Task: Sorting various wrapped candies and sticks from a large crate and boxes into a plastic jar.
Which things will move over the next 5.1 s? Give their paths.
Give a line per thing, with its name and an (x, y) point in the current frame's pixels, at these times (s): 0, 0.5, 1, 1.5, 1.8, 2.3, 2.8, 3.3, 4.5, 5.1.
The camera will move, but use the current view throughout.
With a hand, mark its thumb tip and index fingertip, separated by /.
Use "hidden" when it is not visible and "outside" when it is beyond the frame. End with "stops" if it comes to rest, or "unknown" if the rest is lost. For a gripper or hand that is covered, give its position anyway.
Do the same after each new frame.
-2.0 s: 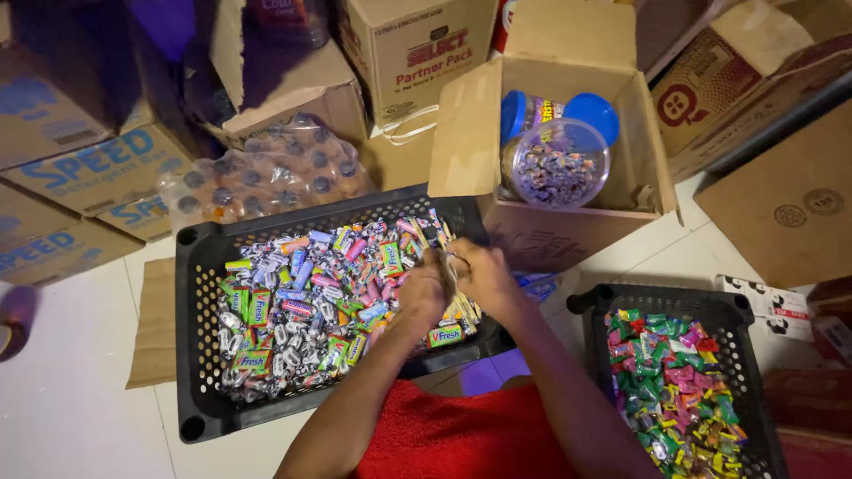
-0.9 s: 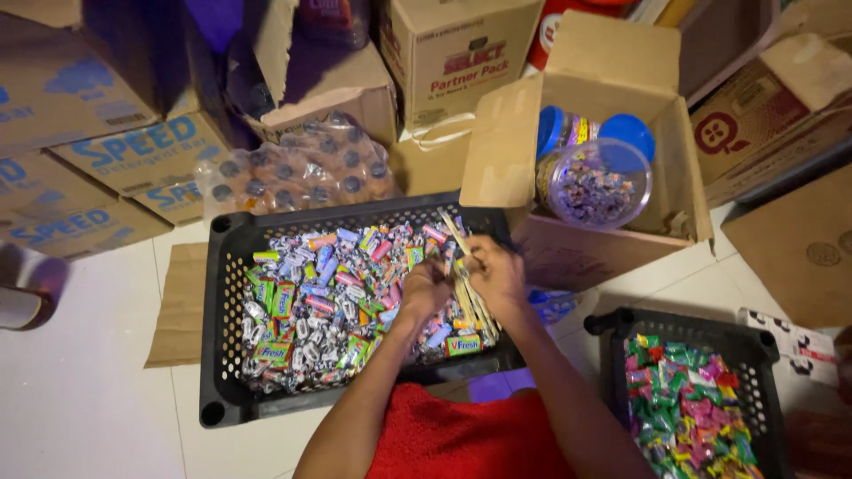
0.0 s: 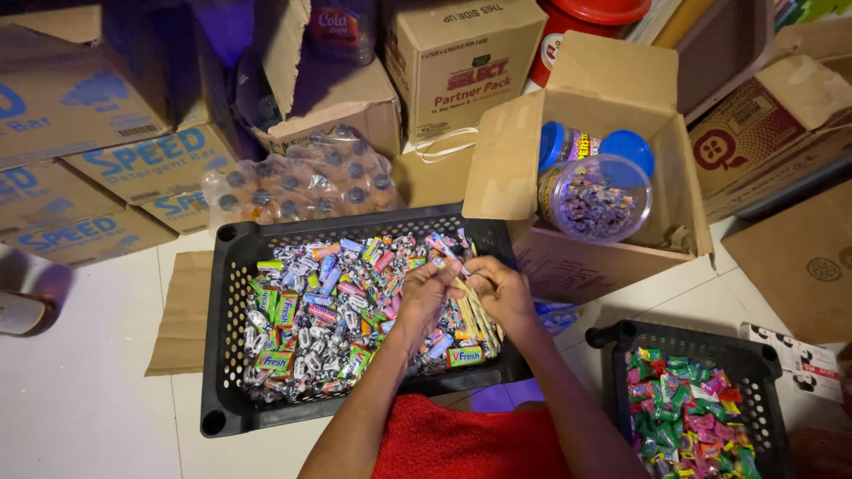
wrapped yellow candy sticks: (453, 261) (448, 265) (474, 259) (500, 261) (531, 266) (544, 272) (673, 209) (641, 198) hidden hidden
left hand: (457, 264)/(463, 263) (440, 255)/(446, 249) (440, 253)/(443, 245) (463, 256)/(461, 242) (494, 262)/(494, 250) (499, 273)/(503, 260) (508, 288)/(505, 269) (503, 299)/(517, 276) (442, 272)/(431, 264) (437, 285)/(431, 272)
right hand: (474, 280)/(470, 268) (478, 287)/(474, 273) (506, 269)/(507, 256) (540, 277)/(544, 260) (584, 282)/(588, 265) (592, 283)/(598, 267) (721, 243)/(740, 230) (667, 213)/(675, 201) (523, 261)/(521, 252) (444, 327)/(457, 312)

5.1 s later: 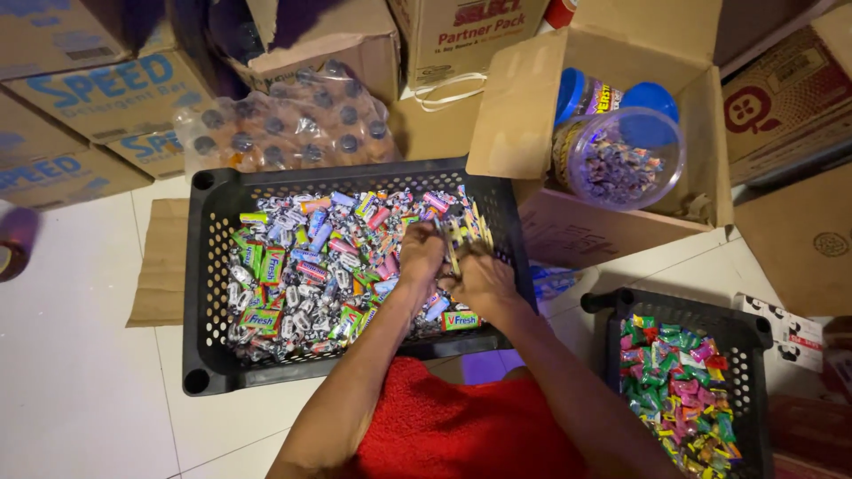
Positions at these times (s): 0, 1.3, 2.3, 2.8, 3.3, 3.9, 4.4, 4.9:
wrapped yellow candy sticks: (449, 247) (460, 249) (453, 221) (456, 221) (460, 216) (481, 218) (530, 226) (551, 228)
left hand: (439, 241)/(433, 227) (455, 230)/(455, 216) (447, 218)/(442, 197) (438, 208)/(436, 193) (435, 206)/(434, 189) (441, 207)/(439, 199) (475, 211)/(477, 207) (510, 221)/(512, 212)
right hand: (445, 285)/(459, 270) (467, 247)/(462, 246) (479, 251)/(475, 237) (488, 247)/(489, 235) (507, 240)/(505, 230) (527, 239)/(532, 228) (575, 249)/(579, 231) (599, 248)/(602, 234)

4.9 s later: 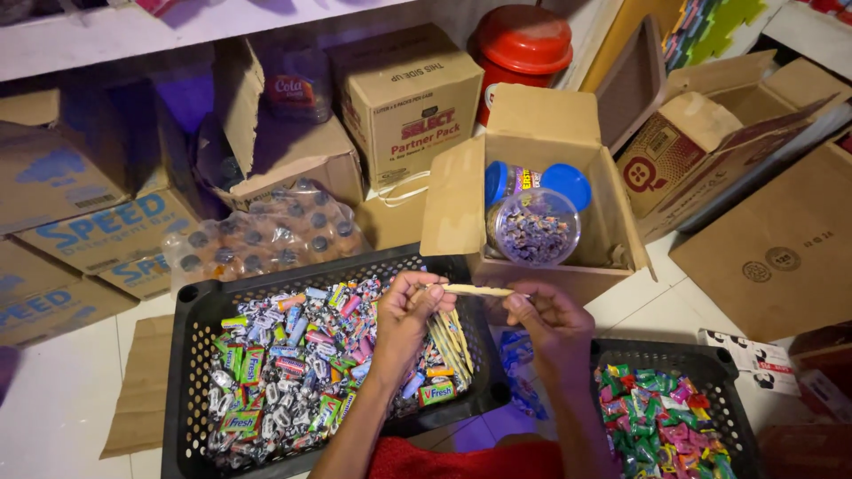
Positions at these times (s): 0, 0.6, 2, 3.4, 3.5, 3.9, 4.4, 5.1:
wrapped yellow candy sticks: (474, 290) (571, 261) hidden hidden hidden hidden hidden hidden
wrapped yellow candy sticks: hidden hidden hidden hidden hidden (424, 333) (426, 332) (413, 311)
left hand: (438, 289)/(440, 282) (486, 256)/(491, 250) (427, 261)/(428, 241) (415, 342)/(404, 325) (414, 344)/(405, 327) (411, 334)/(412, 331) (406, 303)/(405, 295) (395, 294)/(389, 272)
right hand: (516, 301)/(517, 289) (621, 286)/(633, 274) (526, 270)/(527, 259) (435, 354)/(420, 331) (433, 351)/(422, 336) (434, 342)/(418, 328) (420, 360)/(408, 326) (436, 337)/(434, 325)

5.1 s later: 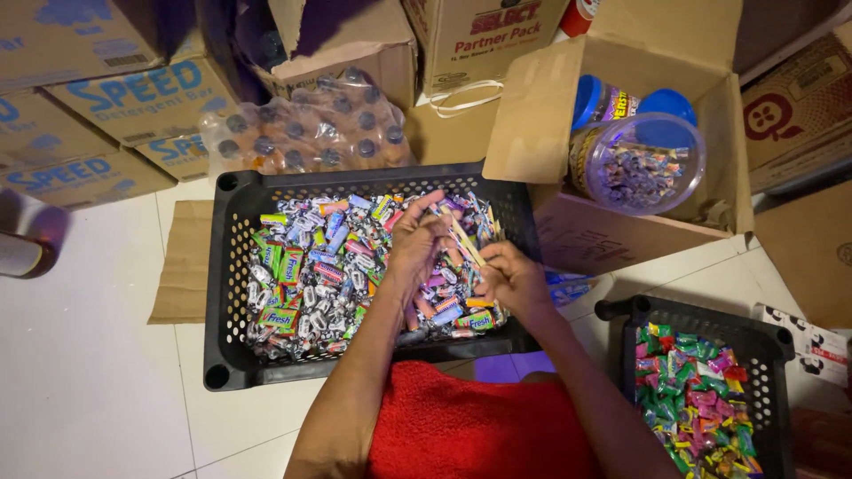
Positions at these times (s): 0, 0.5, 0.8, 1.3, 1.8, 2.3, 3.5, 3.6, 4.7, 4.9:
wrapped yellow candy sticks: (462, 239) (469, 231) (467, 225) (482, 228) (494, 226) (502, 222) (711, 183) (717, 171) hidden hidden
left hand: (446, 219)/(441, 193) (455, 218)/(448, 189) (454, 212)/(447, 189) (457, 214)/(460, 192) (431, 192)/(470, 190) (450, 202)/(457, 199) (523, 226)/(530, 208) (531, 231)/(536, 195) (481, 214)/(482, 192) (458, 222)/(457, 216)
right hand: (483, 271)/(483, 259) (491, 258)/(488, 248) (499, 251)/(496, 239) (509, 250)/(508, 240) (526, 243)/(527, 232) (533, 243)/(533, 231) (754, 235)/(775, 225) (757, 223)/(777, 213) (637, 201)/(649, 184) (536, 229)/(537, 222)

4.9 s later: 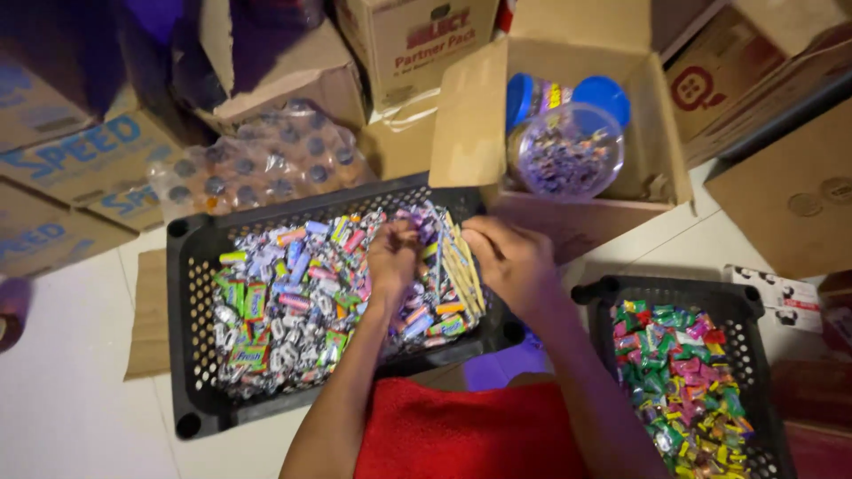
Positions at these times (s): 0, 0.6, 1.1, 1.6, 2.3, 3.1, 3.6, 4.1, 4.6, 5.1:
wrapped yellow candy sticks: hidden hidden (427, 251) (427, 250) (423, 248) (418, 236) (425, 232) (425, 230) (432, 230) (436, 229)
left hand: (412, 236)/(410, 231) (431, 267)/(421, 249) (426, 266)/(420, 253) (427, 263)/(428, 248) (425, 243)/(424, 244) (427, 238)/(431, 231) (403, 224)/(409, 213) (399, 224)/(403, 213) (398, 224)/(401, 213) (392, 225)/(395, 218)
right hand: (469, 234)/(470, 227) (450, 302)/(453, 296) (444, 301)/(450, 298) (436, 271)/(438, 262) (431, 255)/(435, 257) (437, 253)/(440, 243) (449, 249)/(448, 234) (458, 242)/(459, 232) (464, 241)/(466, 229) (478, 234)/(481, 223)

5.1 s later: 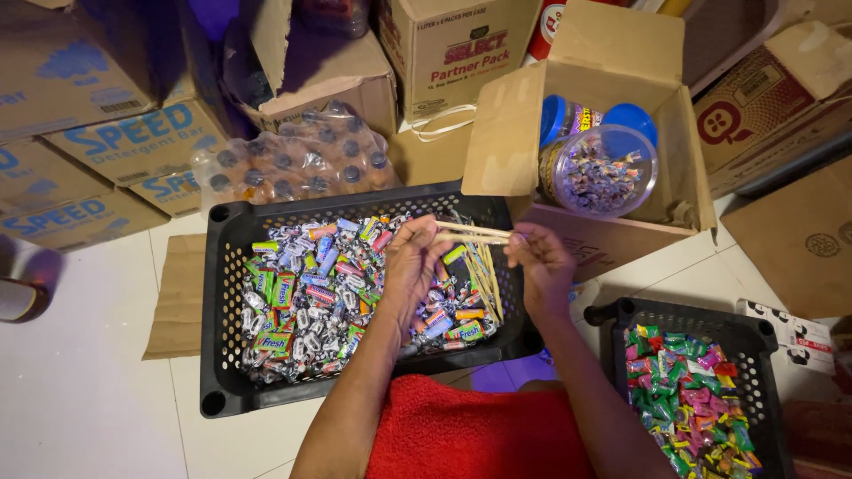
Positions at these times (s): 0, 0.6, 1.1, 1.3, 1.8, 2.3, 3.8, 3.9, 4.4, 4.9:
wrapped yellow candy sticks: (473, 233) (459, 248) (480, 241) (502, 240) (674, 187) (645, 155) hidden hidden hidden hidden
left hand: (428, 226)/(431, 219) (413, 221)/(439, 232) (438, 228)/(444, 223) (439, 227)/(447, 221) (539, 269)/(541, 251) (563, 293)/(579, 253) (433, 233)/(427, 214) (428, 237)/(419, 220) (417, 241)/(407, 223) (430, 248)/(418, 236)
right hand: (516, 240)/(518, 230) (495, 253)/(493, 245) (516, 252)/(518, 240) (554, 258)/(560, 246) (714, 225)/(734, 216) (670, 166)/(676, 161) (492, 252)/(489, 246) (486, 273)/(474, 255) (455, 295)/(466, 250) (456, 288)/(465, 257)

